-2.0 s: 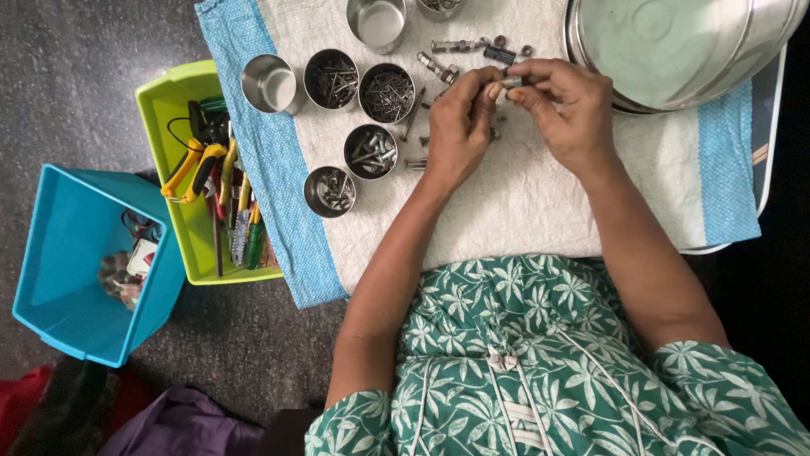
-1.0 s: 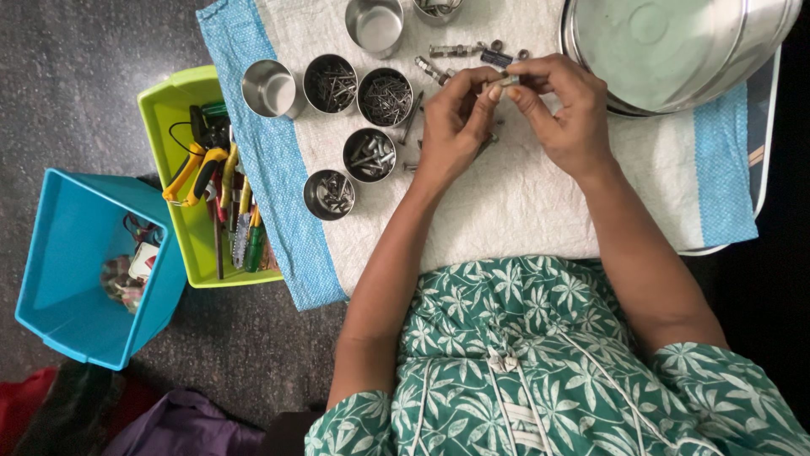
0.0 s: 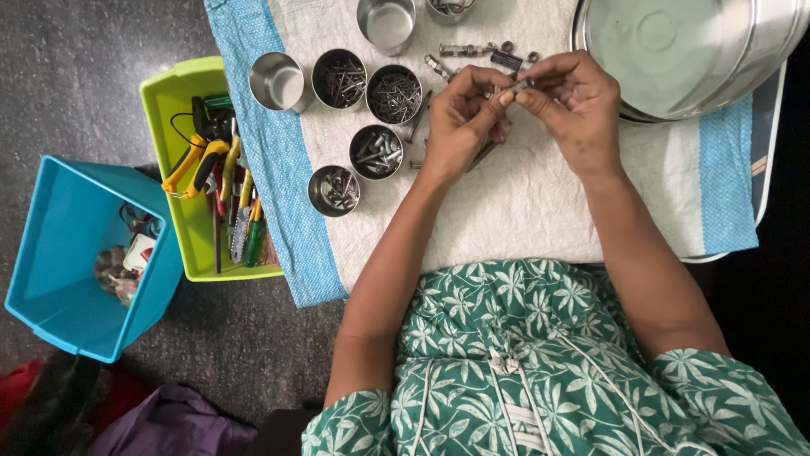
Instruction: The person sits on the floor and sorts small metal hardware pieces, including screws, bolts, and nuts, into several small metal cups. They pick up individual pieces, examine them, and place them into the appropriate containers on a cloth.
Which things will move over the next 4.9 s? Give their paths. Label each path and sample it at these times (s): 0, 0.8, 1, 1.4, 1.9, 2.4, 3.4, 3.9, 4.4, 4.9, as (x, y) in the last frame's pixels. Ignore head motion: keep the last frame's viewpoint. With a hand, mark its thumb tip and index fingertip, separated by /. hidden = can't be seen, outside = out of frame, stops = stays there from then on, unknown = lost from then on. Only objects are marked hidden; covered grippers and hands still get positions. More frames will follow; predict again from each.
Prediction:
small steel cup: (376, 152) (376, 152) (376, 152) (376, 152) (376, 152) (376, 152) (376, 152) (376, 152) (376, 149) (419, 119)
small metal nut: (525, 84) (525, 92) (522, 88) (538, 75) (524, 88) (501, 91) hidden hidden hidden hidden
left hand: (506, 94)/(507, 84) (505, 95)/(506, 85) (502, 94)/(503, 84) (516, 97)/(511, 79) (501, 83)/(490, 111) (435, 96)/(435, 79) (431, 139)/(419, 116) (350, 127)/(344, 110) (395, 171)/(374, 159) (418, 158)/(435, 110)
right hand: (519, 94)/(533, 71) (532, 85)/(529, 63) (516, 96)/(521, 74) (532, 79)/(536, 67) (514, 93)/(523, 80) (501, 81)/(500, 78) (470, 133)/(465, 110) (483, 122)/(482, 100) (479, 123)/(479, 102) (461, 122)/(454, 100)

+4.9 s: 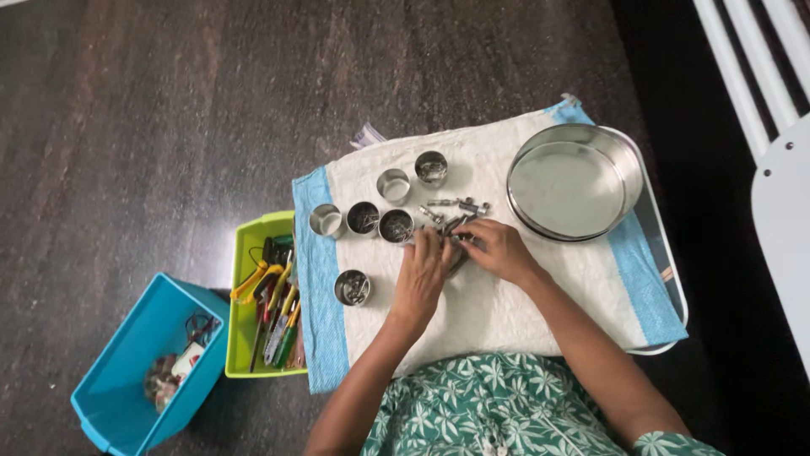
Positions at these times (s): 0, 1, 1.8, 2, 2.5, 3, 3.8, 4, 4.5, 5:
small steel cup: (430, 237) (381, 251) stops
thin silver screw: hidden hidden (456, 240) (461, 242) (466, 250) (471, 247) (472, 247) (470, 248) (470, 255) (461, 245)
left hand: (431, 269)/(444, 236) (401, 260)/(376, 245) (440, 263)/(438, 240) (452, 257)/(449, 242) (455, 257)/(454, 247) (462, 256)/(461, 248) (459, 254)/(460, 247) (457, 254)/(458, 247) (457, 260)/(459, 253) (453, 250)/(454, 247)
right hand: (462, 244)/(457, 230) (464, 254)/(451, 245) (460, 244)/(461, 236) (466, 245)/(465, 234) (467, 255)/(470, 242) (471, 249)/(475, 242) (480, 246)/(477, 238) (485, 240)/(479, 241) (478, 250)/(478, 248) (468, 243)/(473, 244)

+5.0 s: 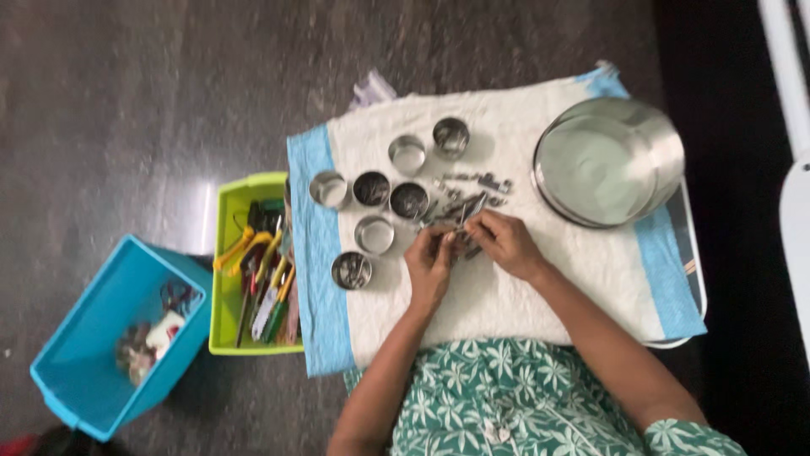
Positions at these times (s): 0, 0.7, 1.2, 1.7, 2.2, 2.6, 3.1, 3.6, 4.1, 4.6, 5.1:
thin silver screw: (461, 229) (464, 221) (465, 221) (464, 224) (464, 225) (490, 227) (524, 229) stops
left hand: (452, 235)/(453, 232) (453, 226)/(452, 223) (454, 225)/(452, 223) (457, 225)/(454, 223) (456, 226)/(454, 226) (438, 220)/(439, 220) (440, 219)/(440, 219) (439, 223)/(439, 218) (436, 222)/(432, 217) stops
right hand: (468, 228)/(473, 229) (472, 232)/(470, 214) (477, 224)/(475, 220) (472, 230)/(467, 214) (472, 228)/(469, 217) (468, 246)/(466, 230) (461, 247)/(460, 234) (486, 227)/(479, 220) (456, 252)/(455, 240) (449, 255)/(458, 241) (448, 254)/(448, 243)

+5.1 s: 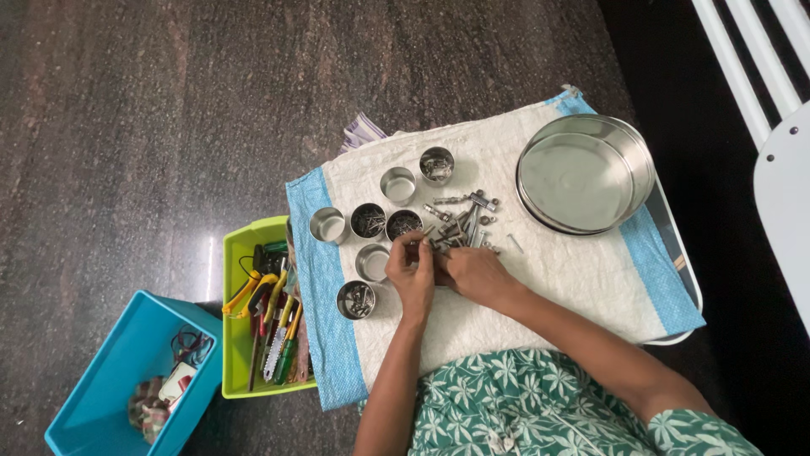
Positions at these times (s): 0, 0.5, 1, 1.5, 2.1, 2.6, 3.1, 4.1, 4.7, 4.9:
left hand: (425, 241)/(422, 235) (429, 240)/(425, 234) (436, 243)/(431, 236) (443, 266)/(442, 244) (435, 283)/(436, 257) (433, 268)/(437, 257) (446, 258)/(449, 243) stops
right hand: (444, 272)/(443, 262) (453, 256)/(454, 252) (449, 256)/(449, 246) (458, 247)/(458, 239) (459, 247)/(458, 239) (459, 245)/(458, 238) (467, 241)/(455, 231) (463, 253)/(455, 231) (461, 249)/(457, 241) (459, 251)/(456, 243)

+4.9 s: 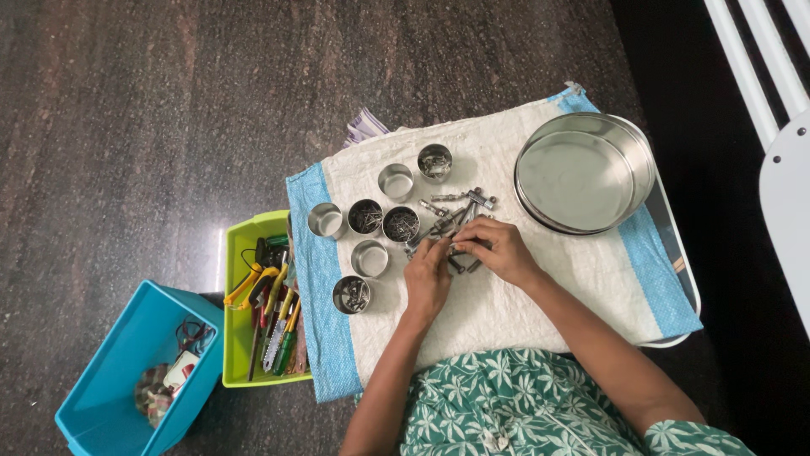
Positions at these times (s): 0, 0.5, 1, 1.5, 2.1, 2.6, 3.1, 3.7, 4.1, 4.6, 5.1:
left hand: (442, 257)/(449, 239) (442, 258)/(451, 239) (439, 252)/(443, 236) (443, 265)/(441, 254) (449, 300)/(443, 283) (438, 288)/(442, 267) (432, 270)/(425, 256) (419, 260)/(418, 251) (424, 266)/(420, 261) (424, 283)/(428, 260) (434, 277)/(430, 269)
right hand: (460, 247)/(457, 238) (463, 236)/(460, 234) (464, 240)/(457, 230) (462, 239)/(459, 230) (460, 244)/(457, 233) (460, 245)/(456, 235) (464, 244)/(461, 234) (465, 247)/(464, 236) (464, 250)/(468, 238) (458, 274)/(457, 261) (459, 254)/(462, 247)

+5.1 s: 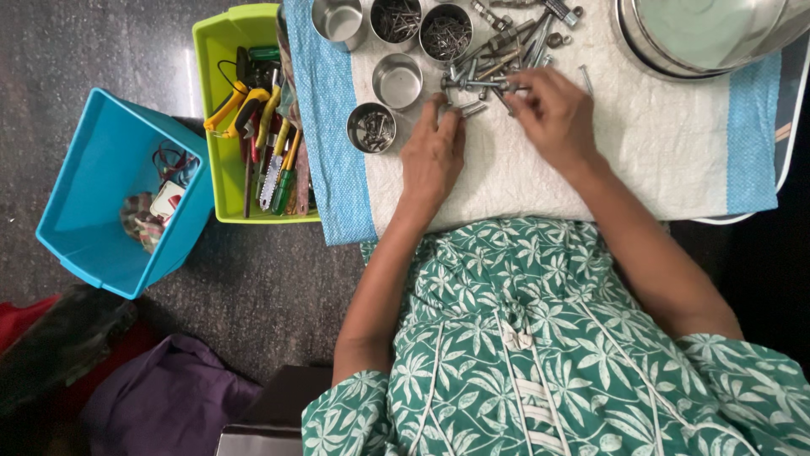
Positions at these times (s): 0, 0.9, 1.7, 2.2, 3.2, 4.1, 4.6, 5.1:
short steel bolt: (475, 110) (475, 110) (475, 110) (475, 110) (497, 114) stops
left hand: (461, 122)/(456, 111) (456, 112)/(455, 94) (441, 113)/(443, 75) (451, 90)/(445, 76) (486, 124)/(486, 110) (486, 122)/(489, 107) (489, 119)/(492, 113) (479, 106)/(483, 136)
right hand: (499, 92)/(505, 82) (502, 81)/(508, 66) (490, 114)/(498, 99) (509, 103)/(507, 87) (510, 120)/(505, 101) (508, 121)/(504, 104) (503, 126)/(503, 109) (502, 126)/(500, 106)

